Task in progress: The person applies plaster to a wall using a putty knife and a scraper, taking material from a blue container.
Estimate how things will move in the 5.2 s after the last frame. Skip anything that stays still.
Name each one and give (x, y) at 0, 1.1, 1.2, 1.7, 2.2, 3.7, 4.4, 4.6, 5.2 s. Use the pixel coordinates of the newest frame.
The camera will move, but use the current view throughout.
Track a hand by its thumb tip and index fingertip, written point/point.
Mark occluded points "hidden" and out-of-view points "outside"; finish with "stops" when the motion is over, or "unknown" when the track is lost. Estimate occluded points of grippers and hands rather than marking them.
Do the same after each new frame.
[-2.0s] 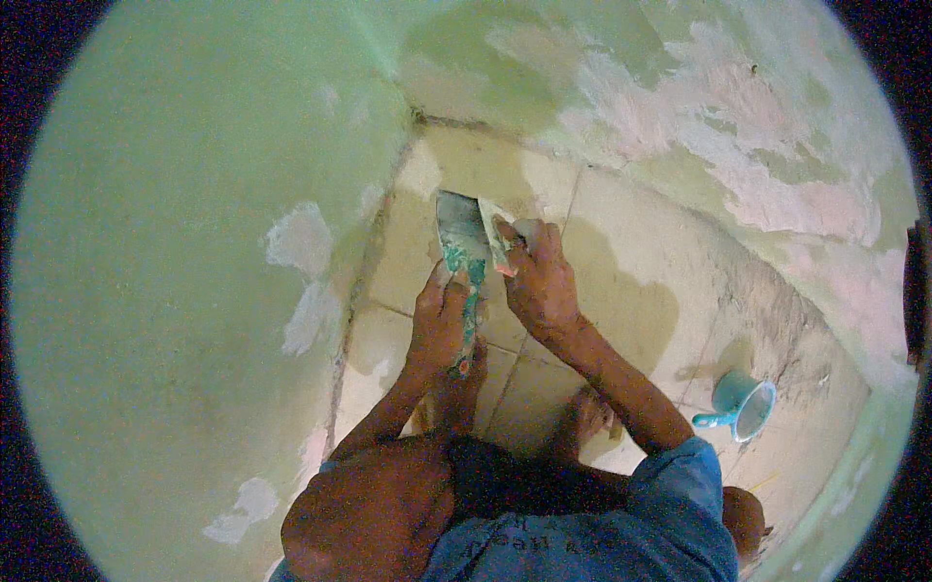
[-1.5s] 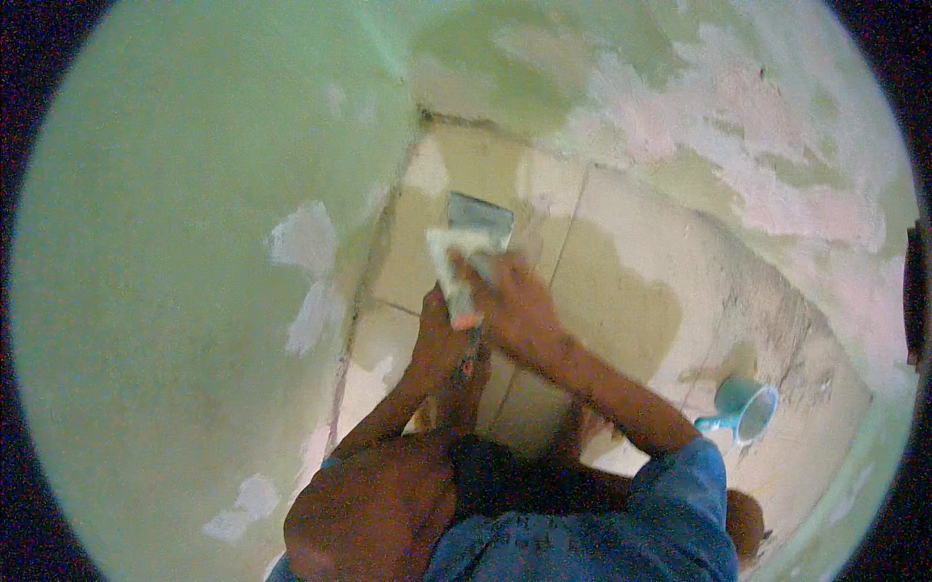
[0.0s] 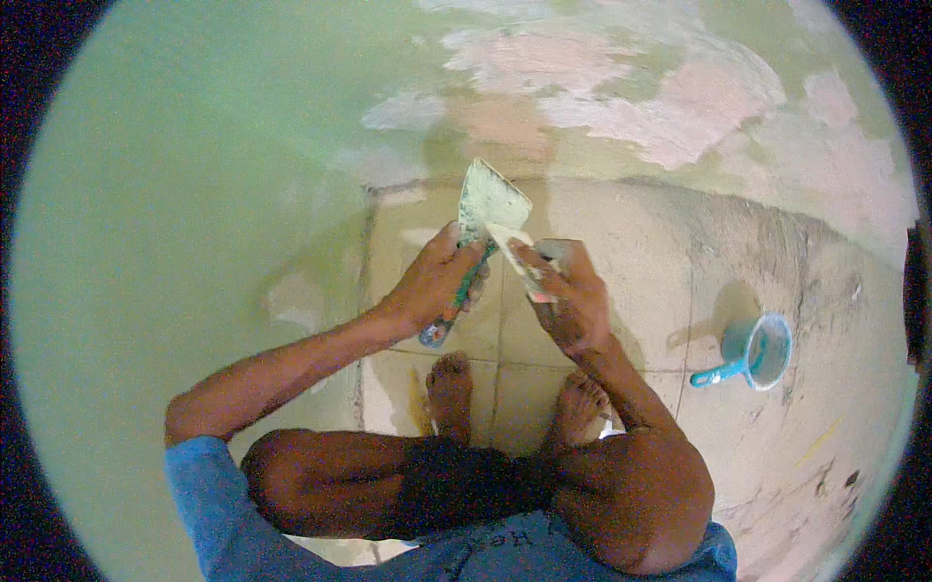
putty knife with teal handle: (476, 244) (546, 289) (549, 289) (548, 284) (551, 279) (569, 294) (579, 301) (600, 285) (646, 258)
flat scraper with red edge: (520, 259) (561, 270) (563, 271) (565, 265) (575, 262) (590, 247) (594, 235) (597, 233) (579, 250)
left hand: (485, 249)/(487, 249) (556, 302)/(553, 285) (558, 301)/(554, 286) (552, 299)/(546, 292) (555, 291)/(550, 288) (584, 274)/(585, 275) (570, 284)/(576, 260) (565, 277)/(571, 253) (562, 272)/(564, 260)
right hand: (542, 291)/(523, 248) (576, 289)/(575, 253) (567, 296)/(565, 260) (577, 279)/(581, 255) (576, 287)/(583, 254) (603, 286)/(598, 270) (600, 273)/(583, 293) (602, 261)/(586, 277) (645, 240)/(626, 248)

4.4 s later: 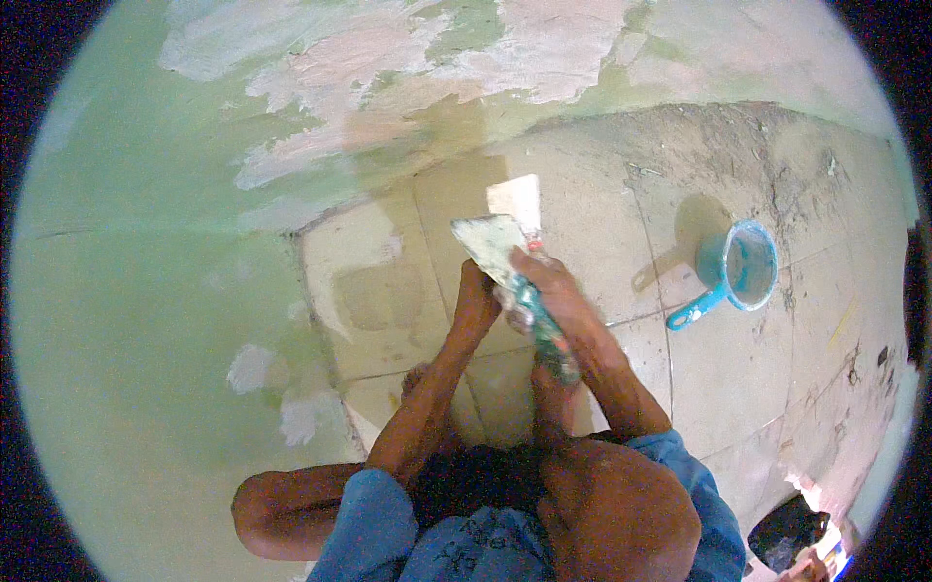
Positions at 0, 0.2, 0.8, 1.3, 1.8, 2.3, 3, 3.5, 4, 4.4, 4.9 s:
putty knife with teal handle: (515, 282) (536, 257) (582, 211) (555, 248) (541, 281) (537, 277) (524, 288) (543, 220) (534, 252) (568, 299) (585, 273)
flat scraper with red edge: (517, 204) (520, 201) (506, 226) (532, 245) (519, 216) (515, 217) (512, 220) (528, 248) (519, 244) (505, 224) (509, 239)
left hand: (506, 264)/(505, 237) (499, 258)/(497, 231) (492, 255)/(493, 240) (526, 252)/(523, 239) (521, 254)/(516, 241) (515, 262)/(507, 244) (501, 266)/(501, 253) (526, 269)/(515, 253) (521, 262)/(515, 249) (479, 247)/(485, 212) (472, 250)/(491, 219)
right hand: (529, 246)/(519, 272) (529, 231)/(519, 252) (576, 191)/(558, 206) (564, 217)/(539, 228) (554, 252)/(547, 273) (534, 250)/(528, 269) (537, 240)/(525, 252) (569, 258)/(560, 215) (558, 281)/(548, 241) (570, 284)/(566, 306) (594, 253)/(587, 264)

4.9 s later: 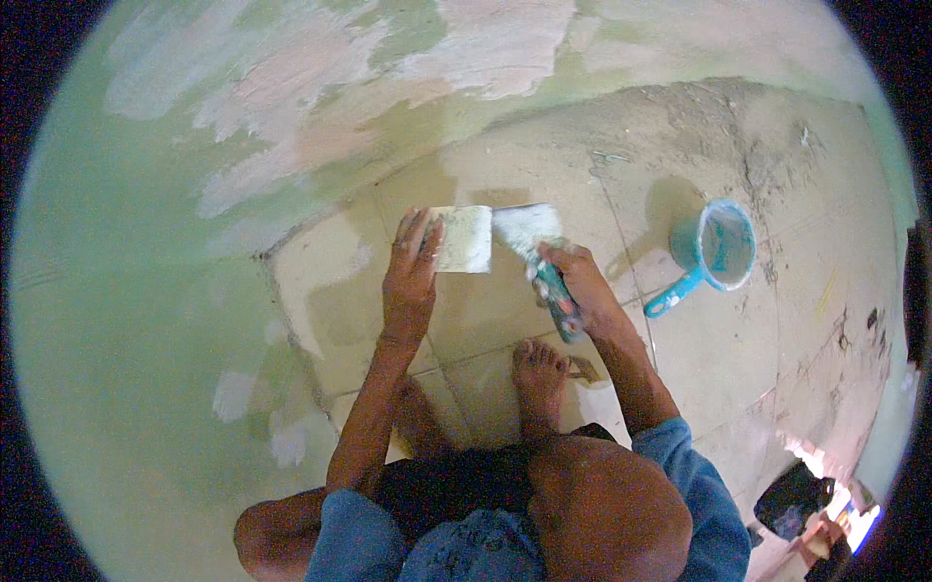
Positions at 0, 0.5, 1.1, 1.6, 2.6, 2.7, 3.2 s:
putty knife with teal handle: (542, 262) (621, 301) (704, 290) (747, 262) (763, 260) stops
flat scraper with red edge: (457, 239) (443, 199) (570, 231) (677, 239) (739, 254) stops
left hand: (424, 255)/(437, 222) (416, 214)/(422, 197) (538, 248)/(545, 241) (652, 251)/(652, 245) (703, 207)/(684, 181) (635, 251)/(599, 239) (488, 354)/(478, 346)
right hand: (549, 240)/(544, 252) (620, 338)/(608, 324) (698, 321)/(697, 306) (744, 291)/(756, 282) (750, 339)/(739, 342) (713, 333)/(693, 340) (694, 299)/(690, 295)

